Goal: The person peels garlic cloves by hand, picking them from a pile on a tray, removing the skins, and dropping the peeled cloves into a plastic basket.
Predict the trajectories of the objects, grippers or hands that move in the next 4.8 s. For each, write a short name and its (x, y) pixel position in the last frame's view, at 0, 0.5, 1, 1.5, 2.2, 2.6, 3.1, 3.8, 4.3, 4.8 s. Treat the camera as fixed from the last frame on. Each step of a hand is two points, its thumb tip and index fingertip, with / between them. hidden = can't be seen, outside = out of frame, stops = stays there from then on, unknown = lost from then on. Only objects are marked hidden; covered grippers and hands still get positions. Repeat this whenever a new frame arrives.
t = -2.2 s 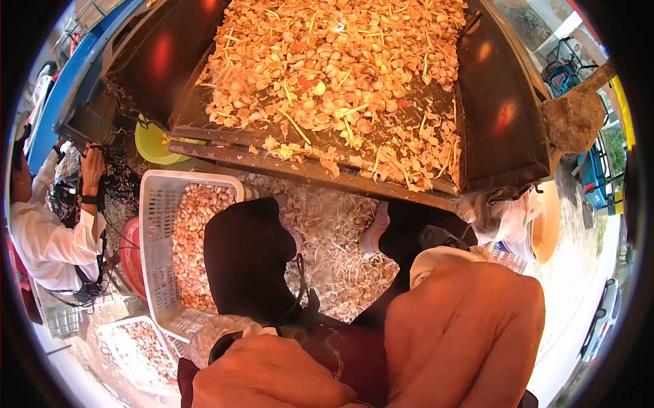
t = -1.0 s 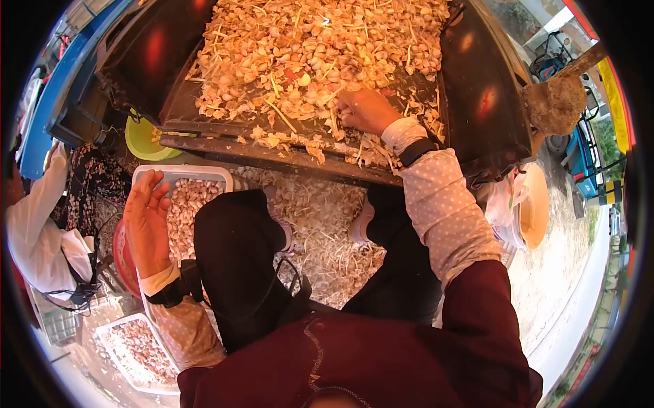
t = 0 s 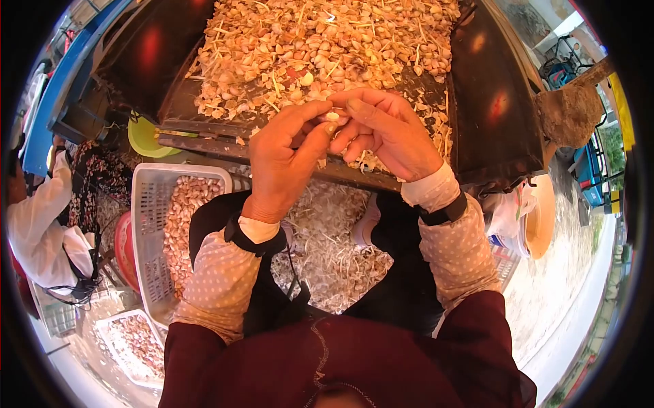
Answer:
pinkish garlic clove: (333, 118) (339, 146) (334, 165) (329, 190) (239, 189) (148, 227) hidden hidden hidden hidden
left hand: (330, 128)/(330, 108) (327, 166)/(320, 121) (385, 401)/(382, 367) (323, 199)/(321, 157) (232, 155)/(262, 156) (130, 223)/(144, 214) (153, 163)/(175, 143) (345, 104)/(351, 105) (319, 117)/(325, 113) (299, 111)/(308, 104)
right hand: (349, 108)/(333, 106) (366, 143)/(349, 120) (483, 338)/(465, 363) (339, 240)/(336, 164) (256, 187)/(257, 169) (383, 79)/(381, 81) (369, 110)/(366, 107) (358, 105)/(351, 101) (193, 192)/(191, 156) (356, 156)/(351, 145)

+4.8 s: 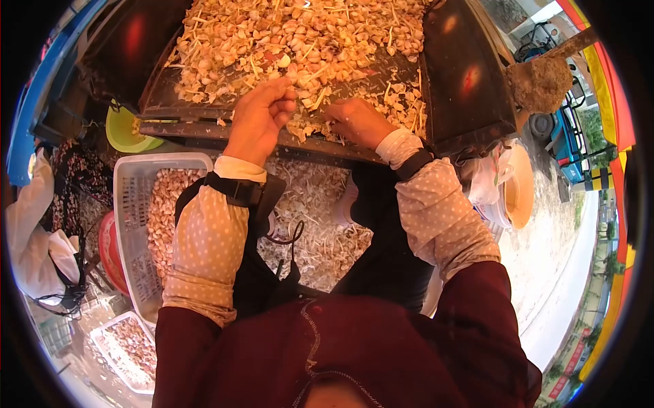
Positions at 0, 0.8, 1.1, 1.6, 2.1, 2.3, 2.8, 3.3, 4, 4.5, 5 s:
pointed garlic clove: hidden hidden hidden hidden hidden (323, 95) (329, 100) (358, 110) (428, 209) (302, 110) (143, 195)
left hand: (280, 86)/(288, 80) (320, 113)/(329, 114) (291, 108)/(297, 97) (306, 92)/(314, 92) (331, 100)/(333, 98) (314, 93)/(324, 98) (321, 92)/(337, 92) (347, 124)/(348, 89) (412, 249)/(447, 227) (306, 130)/(298, 96) (149, 196)/(153, 183)
right hand: (335, 128)/(329, 119) (348, 79)/(341, 79) (205, 163)/(184, 115) (363, 77)/(357, 71) (335, 110)/(325, 98) (344, 104)/(338, 88) (337, 91)/(328, 89) (377, 106)/(360, 90) (455, 213)/(455, 176) (316, 104)/(297, 91) (161, 198)/(162, 182)

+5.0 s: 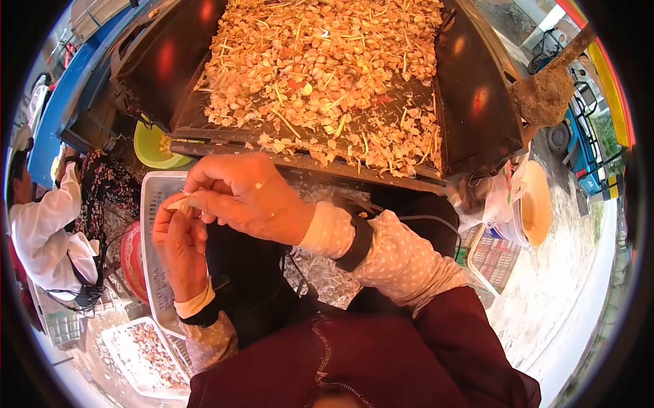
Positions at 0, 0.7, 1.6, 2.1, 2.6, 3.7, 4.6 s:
pale garlic clove: hidden hidden (341, 117) (334, 121) (400, 104) hidden hidden
left hand: (183, 207)/(186, 196) (199, 125)/(213, 111) (336, 125)/(338, 118) (328, 127)/(328, 120) (304, 122)/(310, 118) (322, 117)/(325, 115) (331, 131)/(338, 126)
right hand: (198, 208)/(199, 195) (377, 106)/(371, 101) (345, 116)/(337, 112) (336, 123)/(327, 117) (409, 102)/(396, 99) (355, 101)/(351, 93) (456, 195)/(457, 191)

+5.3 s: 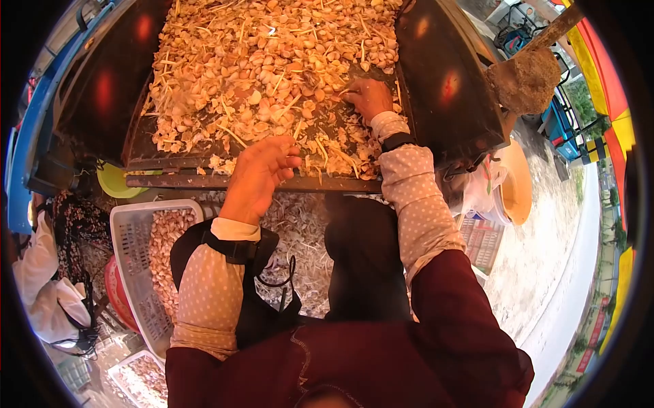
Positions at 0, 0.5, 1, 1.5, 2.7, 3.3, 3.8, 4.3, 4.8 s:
left hand: (282, 146)/(290, 139) (288, 145)/(300, 145) (275, 140)/(293, 145) (281, 145)/(298, 151) (283, 141)/(288, 148) (278, 141)/(298, 147) (278, 143)/(291, 145) (300, 140)/(301, 122) (312, 161)/(304, 128)
right hand: (348, 93)/(352, 87) (338, 105)/(347, 106) (329, 115)/(335, 114) (309, 107)/(302, 101) (324, 95)/(327, 97) (301, 131)/(298, 129) (304, 106)/(302, 97) (317, 122)/(306, 122) (330, 133)/(315, 125)

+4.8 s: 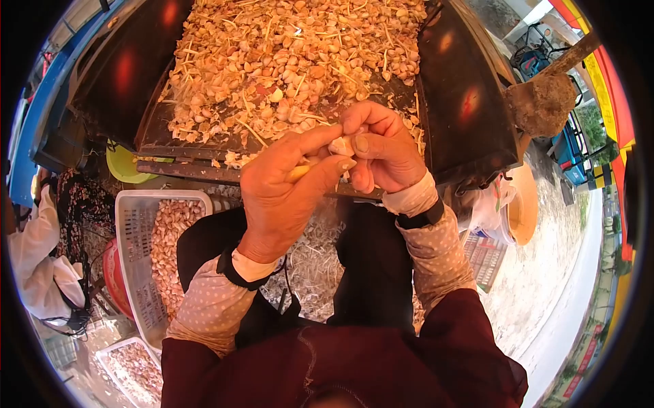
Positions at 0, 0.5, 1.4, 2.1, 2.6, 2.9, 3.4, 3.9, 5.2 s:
handful of garlic cloves: (297, 173) (285, 196) (265, 233) (206, 227) hidden hidden hidden hidden hidden
papery garlic clove: (342, 147) (327, 170) (301, 213) hidden hidden hidden hidden hidden hidden
garlic clove with thin stem: hidden hidden hidden hidden (330, 131) (305, 132) (292, 164) (287, 165) hidden
left hand: (338, 164)/(334, 131) outside (298, 228)/(309, 214) (185, 195)/(213, 194) (128, 251)/(133, 246) (198, 207)/(197, 179) (275, 163)/(281, 162) (266, 164)/(276, 163) (263, 152)/(269, 143)
right hand: (359, 139)/(345, 129) outside/(452, 401) (314, 218)/(301, 215) (314, 166)/(311, 143) (329, 137)/(333, 128) (307, 127)/(307, 137) (293, 165)/(287, 159) (290, 160)/(283, 163) (306, 120)/(308, 115)

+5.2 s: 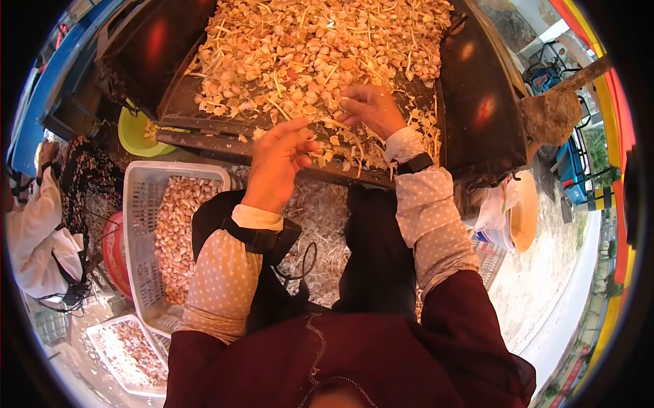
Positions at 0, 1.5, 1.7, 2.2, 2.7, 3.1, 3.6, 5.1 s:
yellowish garlic clove: hidden (315, 135) (314, 136) (316, 137) (314, 127) (294, 66) hidden hidden
left hand: (301, 129)/(305, 122) (308, 124)/(310, 129) (306, 127)/(309, 131) (304, 131)/(312, 135) (300, 132)/(309, 128) (297, 142)/(304, 142) (335, 174)/(338, 171) (330, 177)/(331, 143)
right hand: (339, 105)/(340, 102) (323, 136)/(320, 132) (320, 138)/(319, 134) (323, 140)/(316, 137) (309, 134)/(295, 124) (263, 90)/(254, 85) (302, 97)/(304, 89) (355, 140)/(337, 134)

